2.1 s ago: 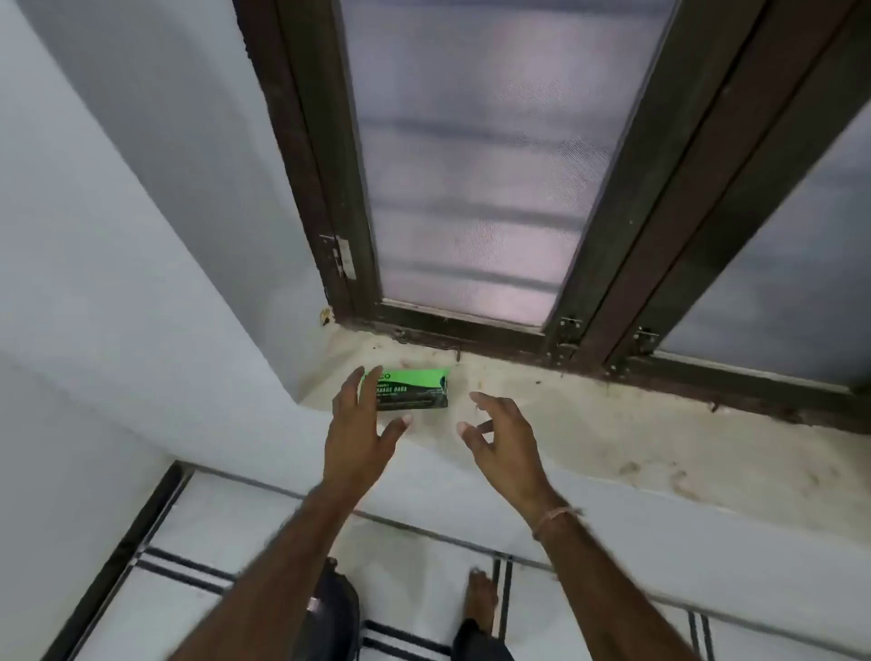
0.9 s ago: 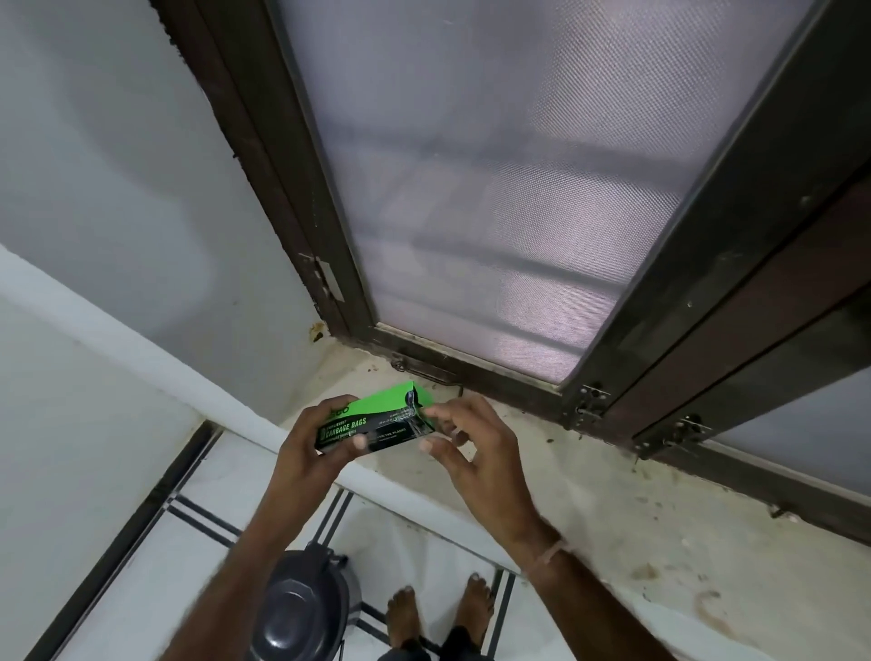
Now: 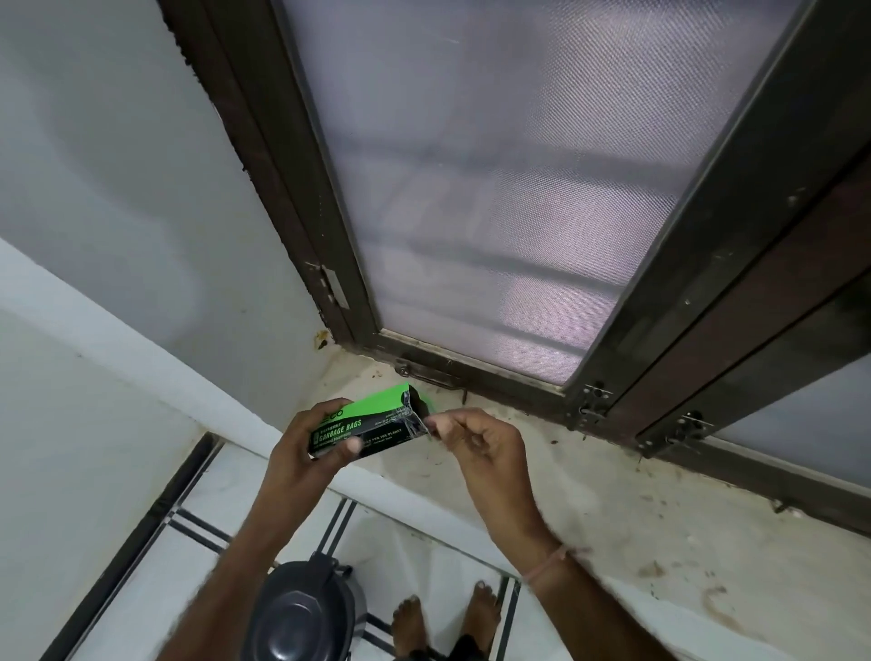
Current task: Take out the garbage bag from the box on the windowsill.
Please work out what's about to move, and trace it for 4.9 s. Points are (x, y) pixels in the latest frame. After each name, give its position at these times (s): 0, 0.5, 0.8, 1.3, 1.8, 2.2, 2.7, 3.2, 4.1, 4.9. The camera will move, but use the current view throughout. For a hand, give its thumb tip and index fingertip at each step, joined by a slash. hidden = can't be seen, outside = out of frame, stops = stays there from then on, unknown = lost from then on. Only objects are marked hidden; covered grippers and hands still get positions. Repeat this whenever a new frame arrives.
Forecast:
green and black garbage bag box: (367, 423) (367, 429) (385, 403) (368, 416) (377, 418) (372, 417) (345, 423) stops
roll of black garbage bags: hidden hidden hidden (460, 435) (481, 443) (445, 436) (394, 476) (366, 515) (320, 516) (329, 522)
single black garbage bag: hidden hidden hidden hidden hidden hidden hidden (403, 509) (376, 515) (379, 516)
left hand: (357, 443)/(351, 406) (363, 452)/(353, 411) (375, 418)/(377, 370) (355, 436)/(358, 394) (336, 430)/(362, 391) (353, 439)/(345, 377) (384, 442)/(395, 414) (356, 461)/(396, 464) (324, 459)/(371, 460) (324, 460)/(373, 466)
right hand: (443, 420)/(431, 419) (417, 440)/(427, 391) (421, 441)/(427, 387) (468, 444)/(468, 420) (493, 453)/(495, 428) (453, 444)/(457, 421) (394, 446)/(397, 448) (406, 459)/(400, 481) (401, 463)/(381, 477) (379, 466)/(371, 482)

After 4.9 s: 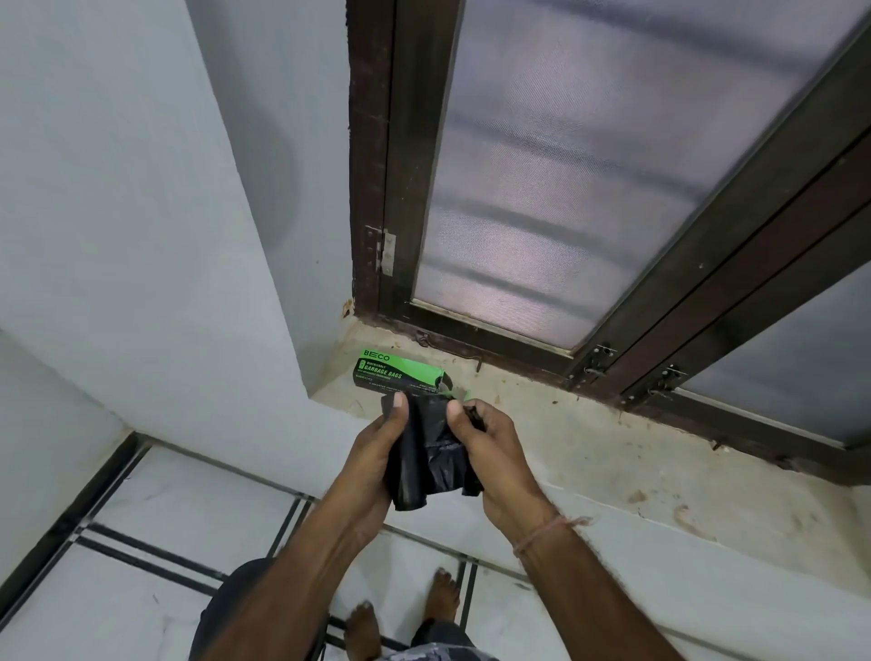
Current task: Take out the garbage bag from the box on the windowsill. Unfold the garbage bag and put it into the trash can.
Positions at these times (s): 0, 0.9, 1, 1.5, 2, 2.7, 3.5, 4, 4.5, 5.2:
roll of black garbage bags: (404, 454) (402, 461) (399, 462) (398, 461) (395, 456) (405, 461) (417, 462) (386, 448) (394, 441) (491, 386)
single black garbage bag: (449, 447) (448, 456) (448, 459) (447, 449) (446, 451) (450, 459) (453, 452) (466, 476) (486, 486) (530, 462)
left hand: (404, 396)/(437, 406) (393, 399)/(433, 411) (392, 400)/(435, 411) (387, 396)/(436, 405) (389, 393)/(430, 404) (400, 404)/(432, 412) (401, 404)/(430, 418) (371, 387)/(392, 398) (378, 390)/(389, 395) (428, 390)/(402, 345)
right hand: (448, 403)/(438, 419) (440, 399)/(424, 419) (434, 410)/(427, 426) (454, 392)/(427, 408) (449, 408)/(439, 409) (430, 413)/(431, 412) (439, 403)/(440, 408) (470, 405)/(469, 413) (444, 423)/(438, 410) (509, 392)/(499, 378)

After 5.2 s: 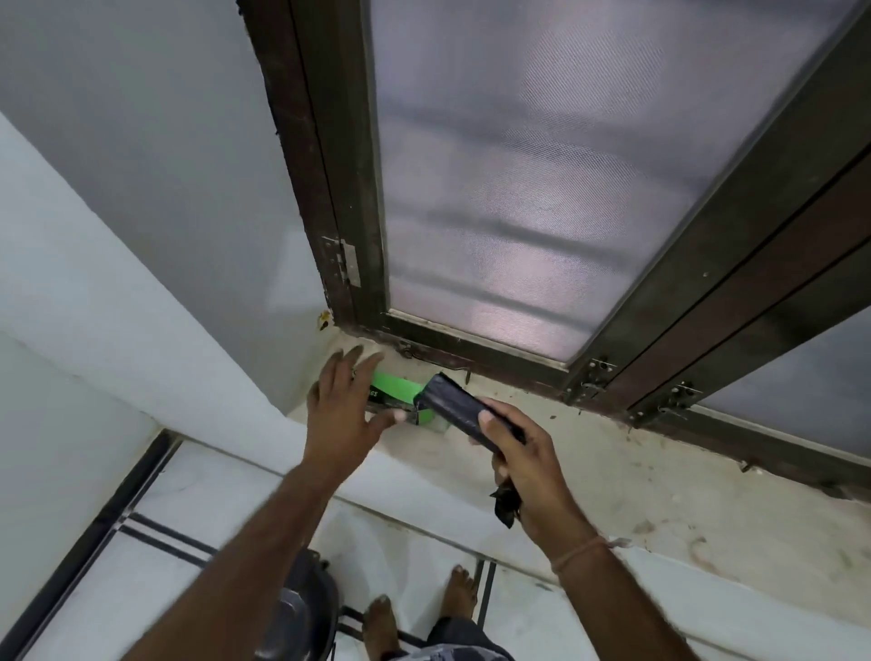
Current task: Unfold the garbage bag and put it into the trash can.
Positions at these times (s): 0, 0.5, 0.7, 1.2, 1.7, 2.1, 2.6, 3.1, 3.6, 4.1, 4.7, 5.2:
green and black garbage bag box: (385, 395) (379, 392) (369, 390) (387, 403) (408, 412) (409, 410) (409, 413) (404, 407) (391, 418) (388, 435) (392, 433) (393, 403)
roll of black garbage bags: (465, 410) (477, 397) (466, 408) (481, 400) (484, 405) (459, 398) hidden hidden hidden hidden hidden hidden
single black garbage bag: (506, 499) (522, 475) (530, 479) (543, 468) (537, 468) (508, 455) (497, 417) (509, 443) (507, 460) (492, 470) (474, 477) (478, 451)
left hand: (404, 411)/(377, 360) (392, 412)/(382, 372) (386, 407)/(368, 368) (399, 425)/(393, 379) (417, 435)/(411, 389) (425, 432)/(407, 389) (419, 435)/(411, 389) (408, 431)/(397, 387) (391, 443)/(387, 395) (391, 457)/(391, 403) (395, 454)/(395, 407) (384, 426)/(392, 379)
right hand: (485, 418)/(476, 401) (494, 400)/(487, 384) (484, 410)/(474, 393) (499, 399)/(491, 385) (489, 404)/(479, 390) (475, 394)/(470, 398) (458, 407)/(455, 385) (474, 394)/(470, 369) (464, 414)/(453, 385) (441, 436)/(441, 433) (436, 430)/(440, 424) (440, 413)/(437, 397)

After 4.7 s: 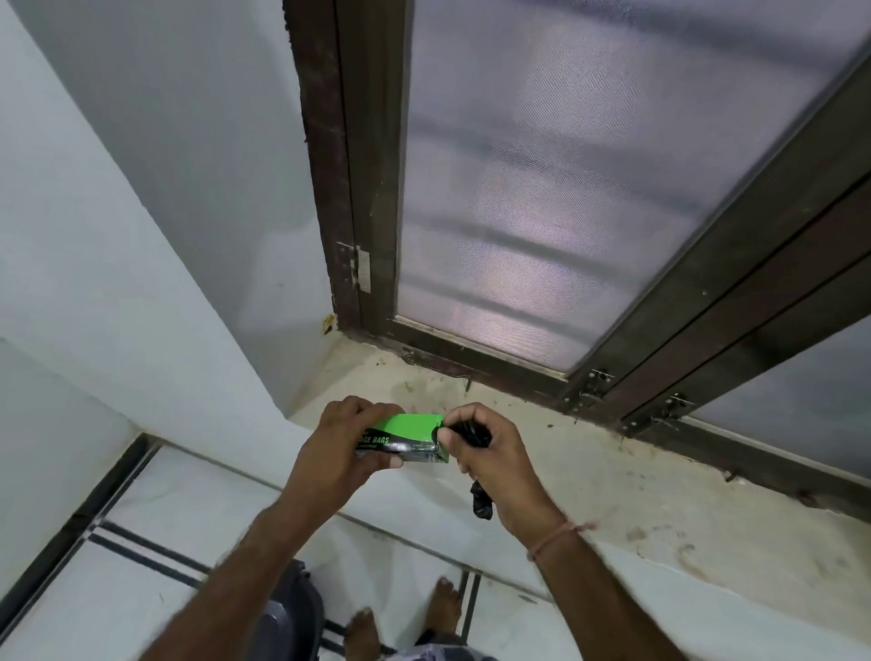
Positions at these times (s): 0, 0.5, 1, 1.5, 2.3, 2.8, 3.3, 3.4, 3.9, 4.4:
green and black garbage bag box: (399, 436) (396, 407) (385, 405) stops
single black garbage bag: (479, 480) (479, 456) (449, 496) (305, 543) outside outside outside outside outside outside
left hand: (402, 457)/(401, 410) (386, 430)/(395, 384) (436, 444)/(444, 465) (236, 515)/(259, 523) outside outside outside outside outside outside
right hand: (443, 434)/(446, 428) (444, 418)/(440, 403) (449, 415)/(407, 433) (317, 495)/(327, 516) outside outside outside outside outside outside

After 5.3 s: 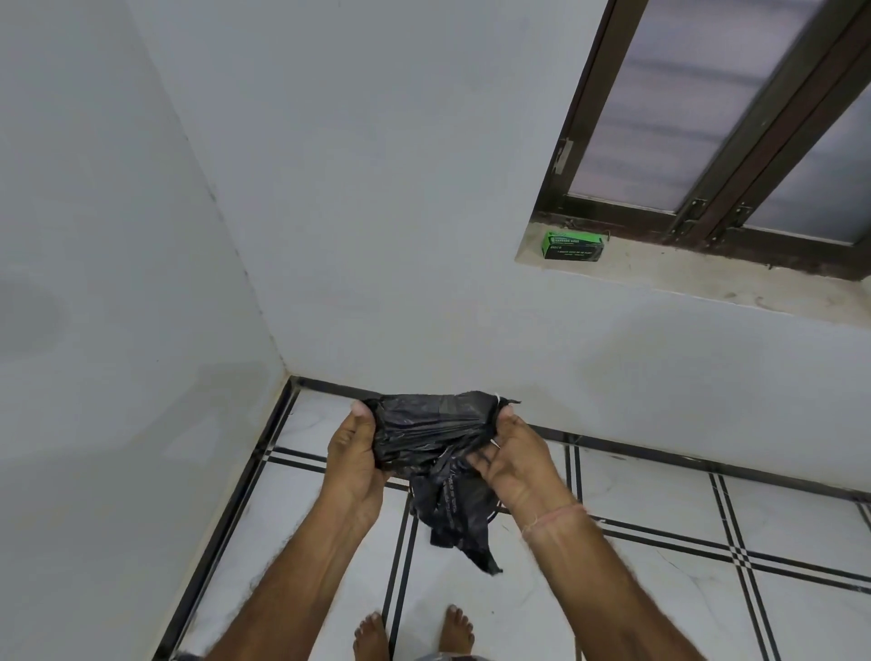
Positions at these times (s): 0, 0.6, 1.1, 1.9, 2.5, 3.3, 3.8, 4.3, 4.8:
single black garbage bag: (440, 454) (458, 464) (455, 434) (444, 442) (439, 453) (442, 447) (436, 413) (431, 406) (428, 369)
left hand: (364, 396)/(399, 406) (463, 398)/(470, 424) (461, 402)/(455, 421) (376, 393)/(416, 417) (352, 385)/(393, 406) (372, 420)/(386, 415) (376, 371)/(399, 378) (379, 349)/(387, 344) (377, 321)/(377, 311)
right hand: (497, 409)/(484, 410) (483, 399)/(482, 402) (485, 377)/(481, 390) (507, 406)/(485, 407) (495, 401)/(487, 414) (511, 393)/(492, 406) (484, 360)/(469, 377) (487, 360)/(470, 373) (481, 325)/(463, 334)

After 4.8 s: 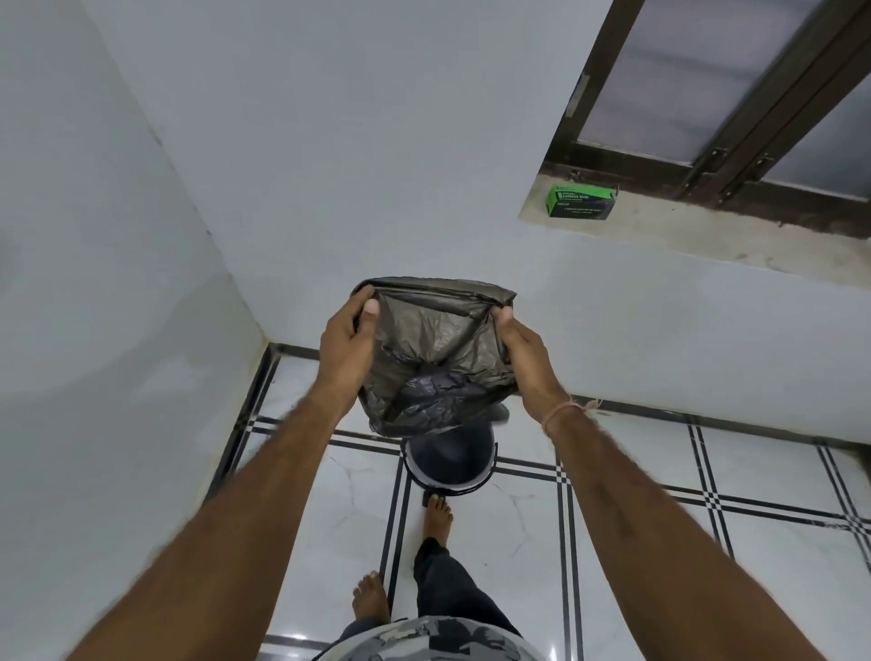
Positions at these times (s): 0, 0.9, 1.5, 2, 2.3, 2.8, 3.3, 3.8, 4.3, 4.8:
single black garbage bag: (435, 354) (449, 433) (454, 436) (451, 425) (450, 436) (453, 443) (450, 439) (447, 433) (452, 433) (450, 441)
left hand: (374, 301)/(372, 286) (422, 412)/(410, 402) (431, 412)/(425, 405) (420, 407)/(417, 403) (425, 420)/(415, 408) (443, 415)/(432, 398) (431, 400)/(428, 409) (429, 393)/(424, 403) (412, 412)/(412, 417) (403, 425)/(403, 431)
right hand: (498, 305)/(475, 314) (490, 399)/(473, 401) (487, 409)/(479, 413) (487, 405)/(482, 411) (489, 414)/(479, 418) (481, 421)/(479, 421) (486, 409)/(481, 409) (482, 400)/(475, 409) (494, 423)/(487, 431) (499, 443)/(500, 447)

